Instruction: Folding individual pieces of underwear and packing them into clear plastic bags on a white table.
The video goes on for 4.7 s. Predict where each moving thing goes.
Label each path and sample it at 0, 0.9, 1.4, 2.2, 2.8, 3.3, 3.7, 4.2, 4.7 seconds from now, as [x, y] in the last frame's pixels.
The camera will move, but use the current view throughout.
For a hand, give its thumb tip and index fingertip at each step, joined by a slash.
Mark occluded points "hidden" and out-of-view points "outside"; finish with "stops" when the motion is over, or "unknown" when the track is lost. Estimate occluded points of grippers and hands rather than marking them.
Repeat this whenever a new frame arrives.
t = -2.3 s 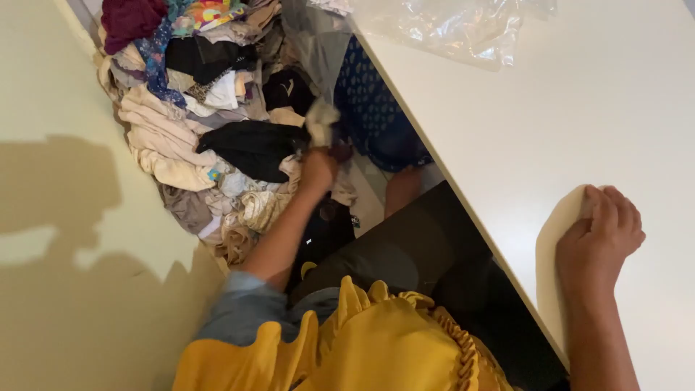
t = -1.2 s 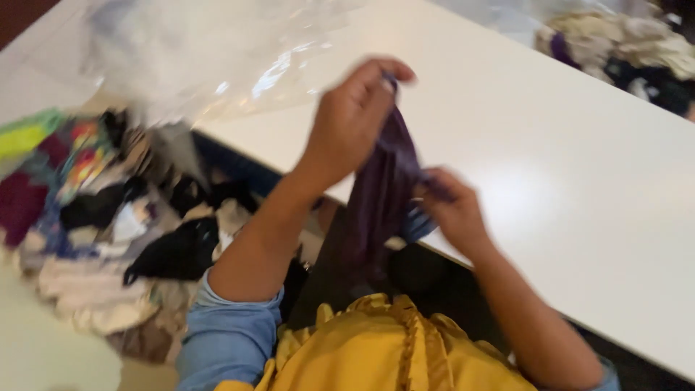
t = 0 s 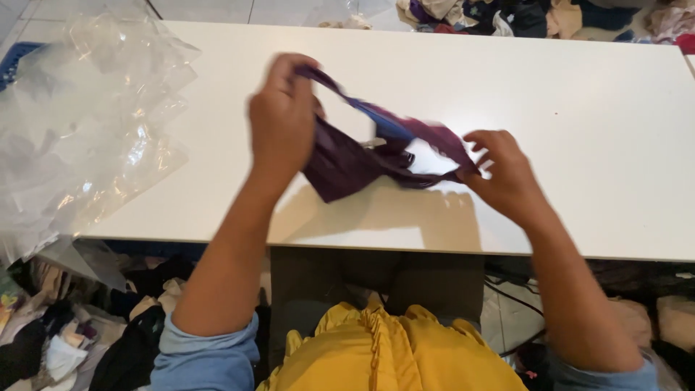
purple lace-trimmed underwear: [369, 152] [388, 114] [376, 162] [377, 157] [412, 76] [392, 166] [385, 165] [383, 173] [396, 193]
left hand: [300, 82]/[318, 69] [293, 144]/[322, 138] [302, 219]/[311, 209] [298, 158]/[295, 141] [293, 64]/[304, 63] [309, 219]/[316, 213] [297, 189]/[287, 175] [304, 192]/[288, 195] [301, 187]/[287, 192]
right hand: [461, 173]/[463, 141] [496, 159]/[481, 153] [469, 217]/[451, 202] [507, 167]/[517, 154] [602, 70]/[596, 69] [502, 212]/[489, 206] [475, 175]/[467, 174] [388, 119]/[384, 109] [407, 220]/[393, 206]

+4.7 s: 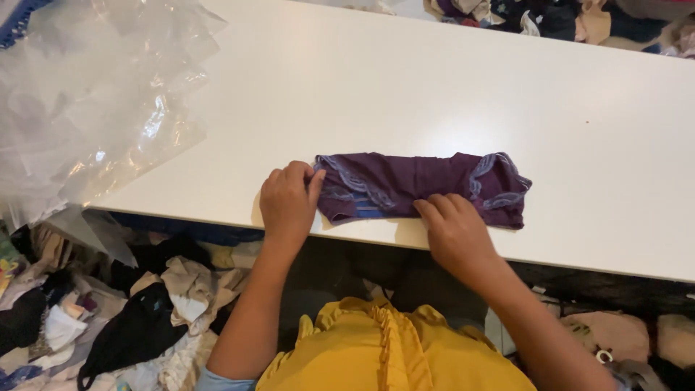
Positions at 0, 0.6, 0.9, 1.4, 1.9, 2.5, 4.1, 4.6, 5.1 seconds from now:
purple lace-trimmed underwear: [421, 189] [464, 186] [464, 185] [429, 182] [421, 174] [420, 180] [406, 85] hidden hidden
left hand: [324, 174]/[309, 178] [464, 159]/[452, 151] [455, 170]/[459, 153] [402, 199]/[394, 189] [385, 212]/[383, 172] [397, 205]/[392, 194] [400, 199]/[388, 171] [378, 201]/[365, 182] [113, 340]/[82, 339]
right hand: [429, 218]/[416, 203] [542, 203]/[533, 207] [512, 201]/[518, 207] [446, 169]/[451, 169] [391, 210]/[395, 194] [401, 214]/[406, 187] [424, 119]/[441, 78] unknown

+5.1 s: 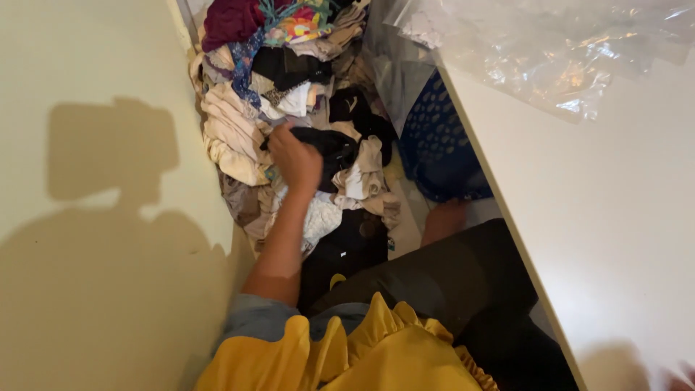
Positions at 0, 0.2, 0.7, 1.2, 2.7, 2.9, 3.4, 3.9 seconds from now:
white striped underwear: [364, 171] [364, 171] [364, 163] [368, 175] outside outside outside [659, 368]
left hand: [306, 148]/[298, 126] [320, 171]/[322, 163] [363, 187]/[370, 188] [380, 181]/[374, 164] outside [591, 279]/[610, 278] [550, 287]/[575, 291] [614, 276]/[617, 246]

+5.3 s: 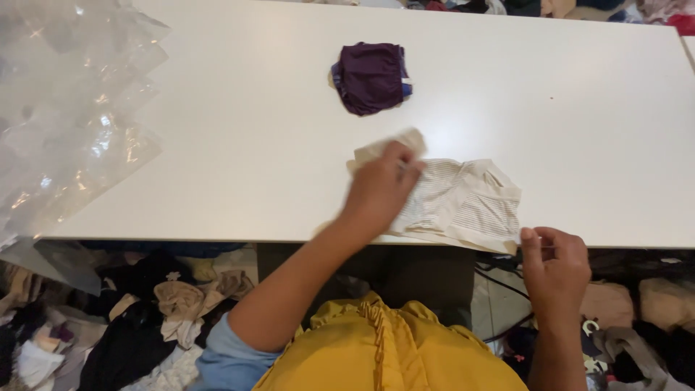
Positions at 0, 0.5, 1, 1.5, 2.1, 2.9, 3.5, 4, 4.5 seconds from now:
white striped underwear: [429, 198] [439, 203] [407, 184] [403, 194] [400, 207] [391, 185] [442, 143] [432, 59] [426, 71]
left hand: [417, 165]/[409, 165] [381, 195]/[384, 184] [371, 224]/[375, 218] [371, 233]/[378, 210] [374, 218]/[373, 213] [370, 174]/[354, 161] [362, 174]/[358, 177] [363, 182]/[361, 181] [269, 135]/[270, 130]
right hand: [527, 233]/[533, 233] [507, 232]/[520, 240] [383, 202]/[389, 199] [413, 251]/[405, 233] [422, 243]/[417, 223] [417, 165]/[427, 151] [447, 172]/[440, 151] [418, 87]/[428, 61] [357, 154]/[344, 132]

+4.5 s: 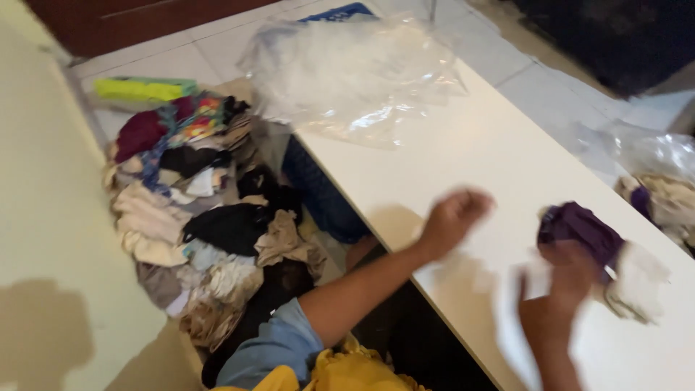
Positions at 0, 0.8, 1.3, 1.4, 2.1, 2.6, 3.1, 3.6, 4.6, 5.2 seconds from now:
white striped underwear: [638, 282] [638, 282] [638, 282] [638, 282] [638, 282] [638, 282] [638, 282] [638, 282] [638, 282] outside
beige satin underwear: [282, 239] [282, 239] [282, 239] [282, 239] [281, 223] [327, 223] [406, 244] [491, 285] [473, 287] [477, 283]
left hand: [485, 207]/[485, 204] [123, 128]/[133, 123] [248, 210]/[246, 209] [259, 229]/[253, 217] [275, 228]/[271, 225] [326, 210]/[332, 210] [365, 219]/[358, 231] [422, 184]/[406, 174] [453, 212]/[458, 196] [477, 200]/[479, 192]
right hand: [523, 276]/[535, 254] [292, 350]/[289, 345] [274, 352]/[264, 363] [279, 329]/[268, 336] [330, 290]/[321, 286] [342, 241]/[347, 213] [468, 204]/[468, 210] [607, 306]/[603, 286] [570, 307]/[569, 291] [666, 316]/[671, 302]

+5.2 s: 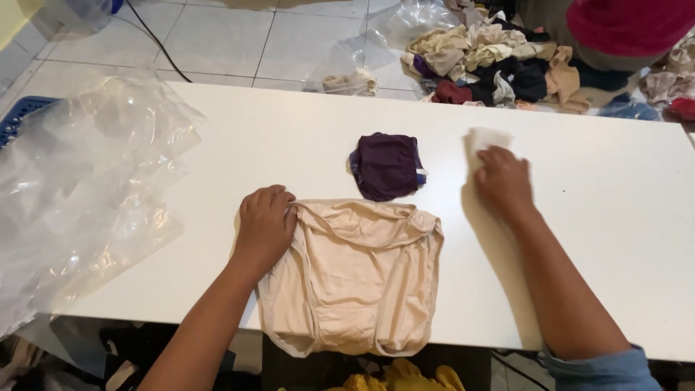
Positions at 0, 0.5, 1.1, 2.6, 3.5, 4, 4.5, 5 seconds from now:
purple lace-trimmed underwear: [388, 166] [388, 160] [472, 147] [467, 152] stops
white striped underwear: [489, 150] [522, 168] stops
beige satin underwear: [352, 277] [349, 277] [349, 277] [354, 230] [357, 234] [351, 233] [369, 238] [337, 242]
left hand: [294, 210]/[290, 200] [294, 209]/[291, 201] [285, 215]/[272, 203] [333, 328]/[333, 314] [311, 202]/[301, 194] [404, 258]/[389, 219] [401, 255]/[401, 220] [280, 225]/[264, 219]
right hand: [481, 168]/[477, 154] [365, 183]/[368, 155] [440, 170]/[438, 147] [408, 310]/[399, 299] [413, 187]/[410, 177] [428, 204]/[435, 202] [439, 191]/[440, 197] [335, 220]/[326, 212]

